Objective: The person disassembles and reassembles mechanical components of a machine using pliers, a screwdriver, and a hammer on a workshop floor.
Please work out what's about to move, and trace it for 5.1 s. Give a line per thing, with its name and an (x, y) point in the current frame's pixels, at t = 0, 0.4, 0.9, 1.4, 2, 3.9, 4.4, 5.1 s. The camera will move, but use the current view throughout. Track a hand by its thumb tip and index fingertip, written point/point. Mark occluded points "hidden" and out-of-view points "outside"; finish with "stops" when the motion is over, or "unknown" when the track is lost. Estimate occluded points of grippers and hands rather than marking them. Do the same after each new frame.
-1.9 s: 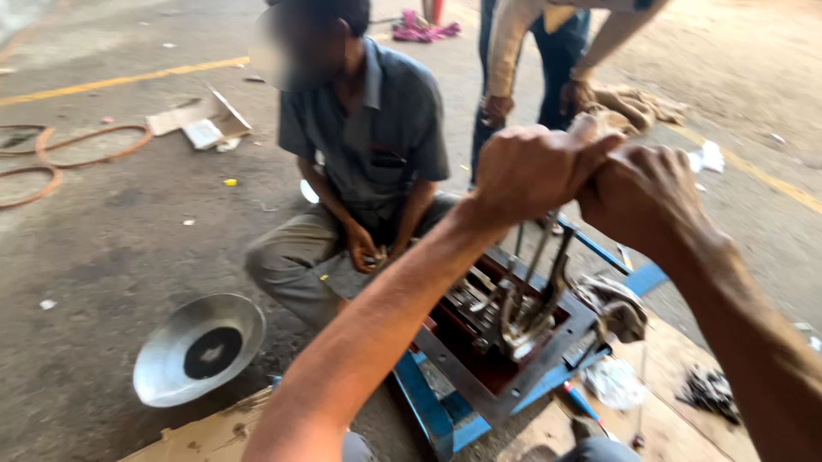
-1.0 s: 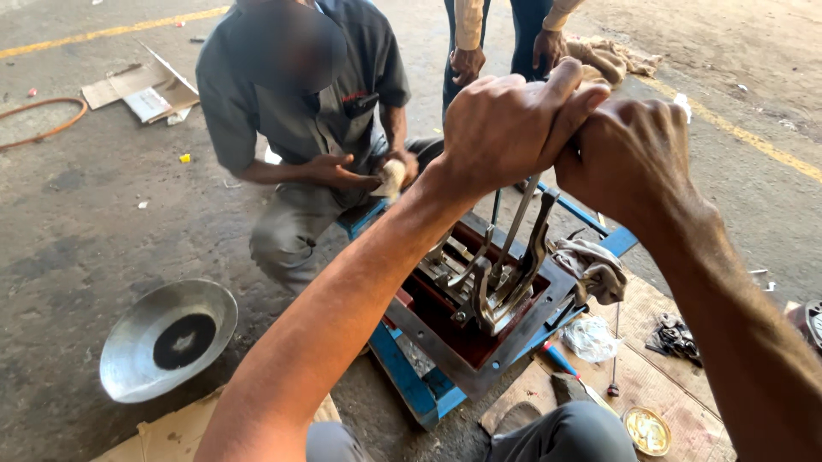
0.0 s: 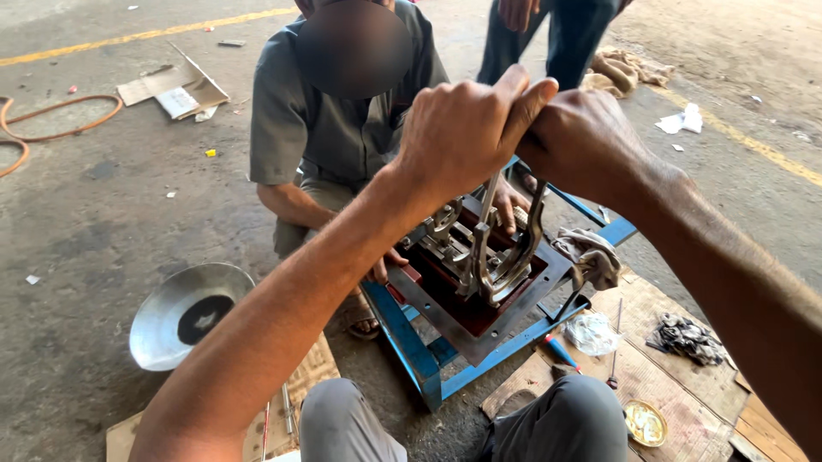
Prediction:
red gearbox cover with shift forks: (473, 272) (473, 272) (473, 272) (473, 272) (473, 272) (473, 272) (473, 272) (451, 184)
grey-white wiping rag: (588, 257) (588, 257) (588, 257) (588, 257) (588, 257) (588, 235) (520, 338) (380, 241)
thin steel rod: (489, 199) (495, 190) (501, 178) (509, 192) hidden (261, 459) stops
left hand: (547, 94)/(521, 87) (535, 139)/(507, 117) (566, 213)/(522, 134) (536, 180)/(539, 130) (540, 120)/(494, 84) outside (299, 390)/(311, 361) (370, 244)/(369, 236)
right hand: (517, 136)/(528, 140) (505, 187)/(506, 169) (490, 196)/(460, 142) (494, 168)/(491, 120) (470, 140)/(470, 132) (607, 250)/(605, 238) (554, 342)/(539, 326) (480, 303)/(473, 298)

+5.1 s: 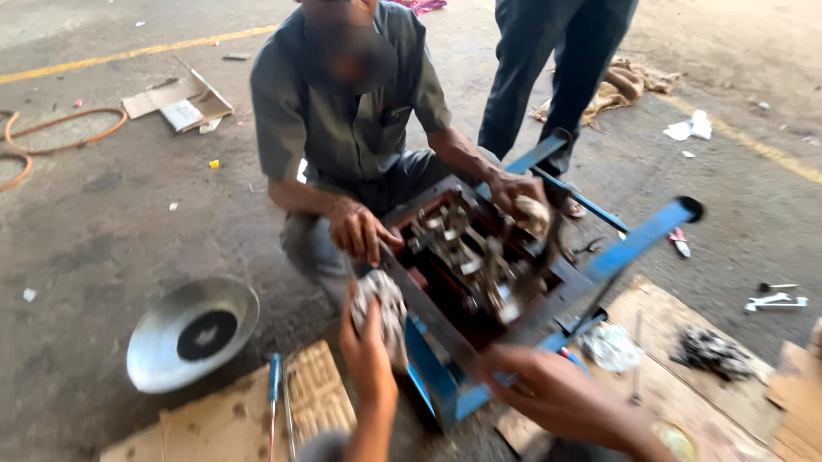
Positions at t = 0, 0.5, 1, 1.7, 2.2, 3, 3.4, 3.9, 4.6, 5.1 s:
red gearbox cover with shift forks: (478, 267) (459, 263) (502, 278) (536, 311) (520, 303) (588, 283) (620, 280) (623, 256) (614, 204) (534, 123)
grey-white wiping rag: (381, 305) (398, 340) (523, 438) (548, 450) (550, 418) (552, 375) (508, 406) (667, 272) hidden hidden
left hand: (369, 306)/(368, 293) (392, 337)/(381, 323) (506, 411)/(502, 406) (533, 386)/(523, 379) (564, 367)/(544, 385) (598, 357)/(582, 372) (598, 381)/(585, 376) (706, 223)/(653, 243) (631, 218)/(601, 254) (502, 151)/(529, 196)
right hand: (510, 384)/(498, 374) (503, 250)/(513, 255) (532, 254)/(523, 289) (534, 329)/(530, 360) (544, 318)/(541, 343) (609, 285)/(603, 297) (619, 280)/(607, 292) (600, 273)/(582, 280) (636, 231)/(630, 244) (584, 138)/(582, 148)

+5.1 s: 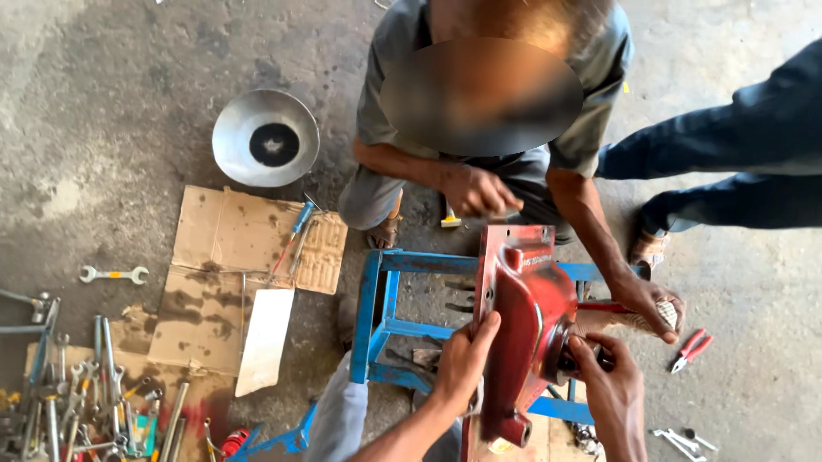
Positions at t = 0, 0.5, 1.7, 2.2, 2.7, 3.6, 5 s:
red gearbox cover with shift forks: (520, 331) (498, 320) (484, 314) (476, 316) (470, 319) (520, 282) (520, 282)
grey-white wiping rag: hidden hidden hidden hidden hidden (452, 410) (535, 455)
left hand: (494, 319)/(498, 343) (452, 301)/(472, 315) (426, 293)/(444, 302) (426, 285)/(444, 293) (421, 288)/(435, 294) (471, 388)/(469, 385) (541, 459)/(550, 458)
right hand: (579, 343)/(584, 337) (534, 324)/(553, 324) (549, 334)/(554, 332) (542, 337)/(538, 345) (542, 335)/(536, 342) (504, 384)/(496, 368) outside

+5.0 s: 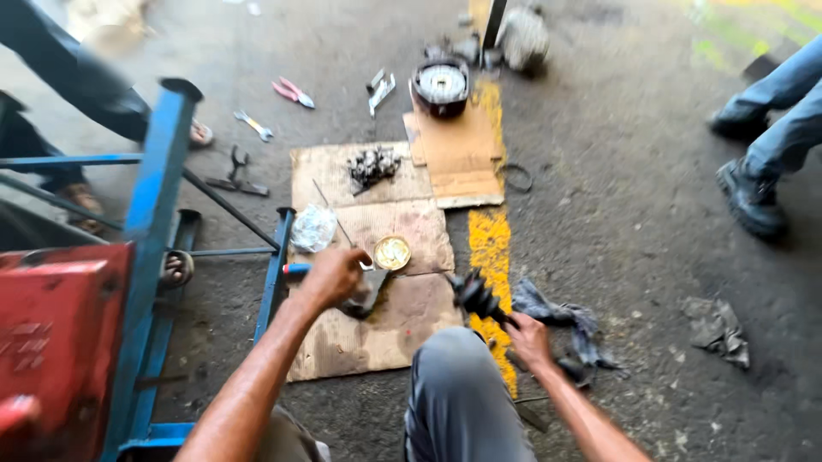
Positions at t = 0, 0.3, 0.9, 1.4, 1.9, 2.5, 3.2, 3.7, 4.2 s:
grey-white wiping rag: (363, 285) hidden hidden hidden hidden (461, 368) (399, 364) hidden hidden
red gear lever with black rubber boot: (478, 298) (500, 203) (457, 221) (478, 223) (473, 246) (455, 278) (449, 291) (451, 300) (442, 284)
left hand: (363, 278)/(366, 265) (474, 275)/(455, 256) (456, 274)/(447, 297) (476, 288)/(462, 310) (471, 304)/(457, 328) (465, 321)/(459, 337) (441, 341)/(437, 347) (429, 304)/(424, 316) (433, 291)/(435, 307)
right hand: (503, 320)/(507, 317) (485, 246)/(481, 244) (515, 236)/(504, 224) (497, 233)/(498, 213) (488, 268)/(483, 259) (473, 283)/(466, 281) (447, 309)/(460, 306) (447, 320)/(450, 315) (438, 301)/(445, 296)

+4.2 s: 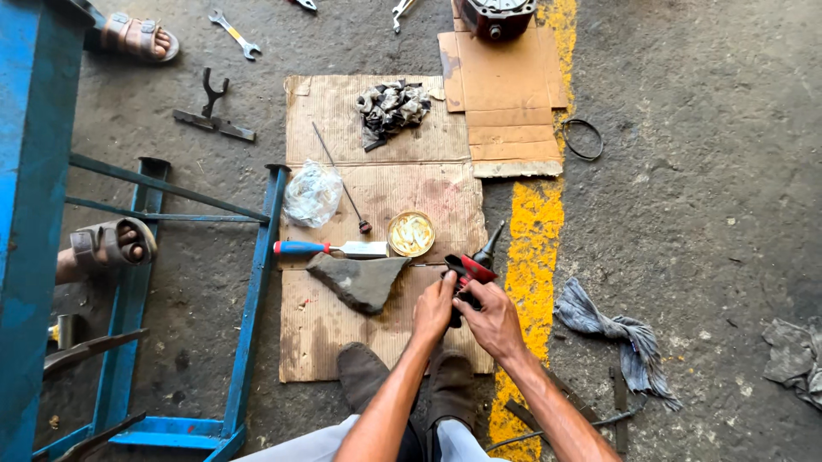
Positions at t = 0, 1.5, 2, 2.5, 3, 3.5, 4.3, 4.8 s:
grey-white wiping rag: hidden (426, 314) (408, 304) (416, 330) (458, 326) (370, 330) (370, 297) (365, 299)
red gear lever with black rubber boot: (465, 280) (485, 272) (480, 262) (467, 270) (461, 274) (456, 311) (433, 313) (429, 310)
left hand: (451, 276)/(451, 289) (458, 271)/(455, 271) (466, 265)/(450, 269) (463, 287)/(447, 287) (451, 285)/(445, 281) (446, 316)/(446, 313) (428, 295)/(423, 295) (430, 285)/(415, 301)
right hand: (457, 302)/(467, 295) (504, 277)/(503, 271) (490, 275)/(485, 271) (476, 282)/(472, 282) (477, 279)/(475, 269) (477, 332)/(483, 286) (451, 329)/(462, 318) (448, 333)/(447, 325)

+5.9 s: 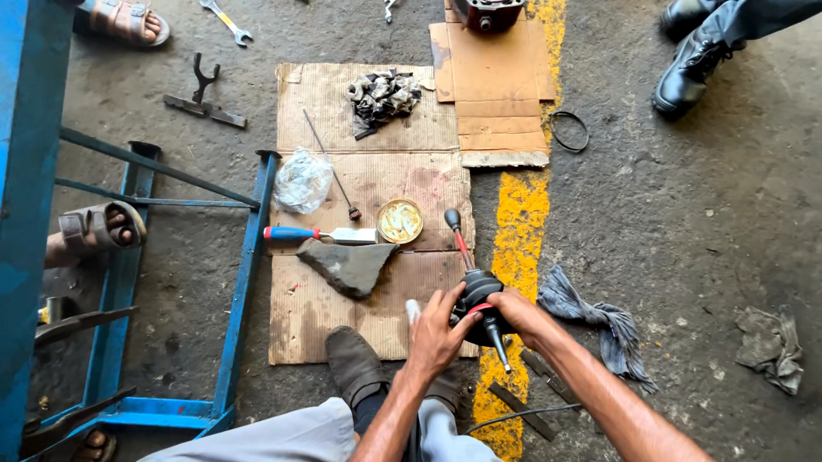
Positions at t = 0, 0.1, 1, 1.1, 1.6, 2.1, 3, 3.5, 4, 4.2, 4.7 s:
grey-white wiping rag: (414, 313) (406, 321) hidden hidden hidden hidden (443, 309) (452, 282) (458, 286) (453, 287) (441, 289)
red gear lever with black rubber boot: (480, 302) (480, 296) (459, 272) (458, 263) (454, 252) (492, 251) (476, 271) (466, 262) (470, 257) (474, 262) (464, 268)
left hand: (478, 314)/(461, 284) (474, 310)/(460, 284) (420, 200)/(419, 229) (423, 193)/(418, 219) (429, 176)/(421, 190) (416, 212)/(419, 217) (469, 266)/(474, 267) (453, 237)/(461, 237) (467, 252)/(469, 247) (474, 259)/(476, 261) (443, 247)/(464, 257)
right hand: (489, 302)/(478, 307) (489, 301)/(476, 302) (473, 287)/(458, 292) (469, 285)/(456, 291) (467, 281)/(455, 289) (504, 252)/(488, 259) (479, 292)/(478, 284) (464, 295)/(481, 279) (505, 257)/(499, 258) (502, 260)/(505, 258) (490, 267)/(494, 254)

